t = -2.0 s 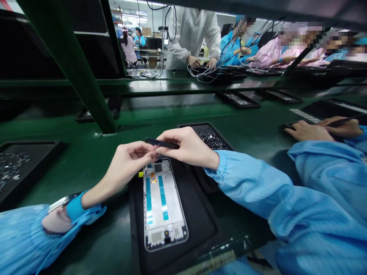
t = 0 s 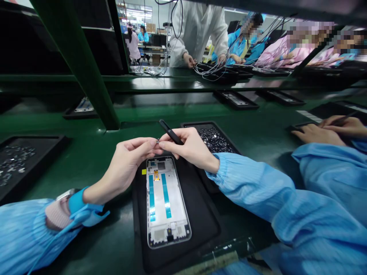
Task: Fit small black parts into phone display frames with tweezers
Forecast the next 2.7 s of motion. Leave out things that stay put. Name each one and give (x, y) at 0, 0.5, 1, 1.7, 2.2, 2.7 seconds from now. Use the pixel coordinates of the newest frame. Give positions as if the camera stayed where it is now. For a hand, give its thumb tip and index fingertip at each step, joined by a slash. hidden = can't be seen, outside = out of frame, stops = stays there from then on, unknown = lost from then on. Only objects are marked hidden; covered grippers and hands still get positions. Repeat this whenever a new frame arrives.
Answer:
black tweezers: (171, 133) (168, 138) (164, 143) (159, 156) (157, 162) (156, 163)
phone display frame with blue strips: (166, 199) (166, 199) (166, 199) (169, 207) (172, 210) (172, 210)
left hand: (158, 141)/(159, 141) (160, 144)/(161, 145) (160, 149)/(160, 149) (148, 165)/(151, 163) (147, 167)/(149, 167) (146, 168)/(149, 168)
right hand: (158, 147)/(159, 146) (162, 148)/(161, 146) (161, 149)/(162, 150) (160, 160)/(157, 161) (160, 166)/(158, 166) (159, 166)/(158, 166)

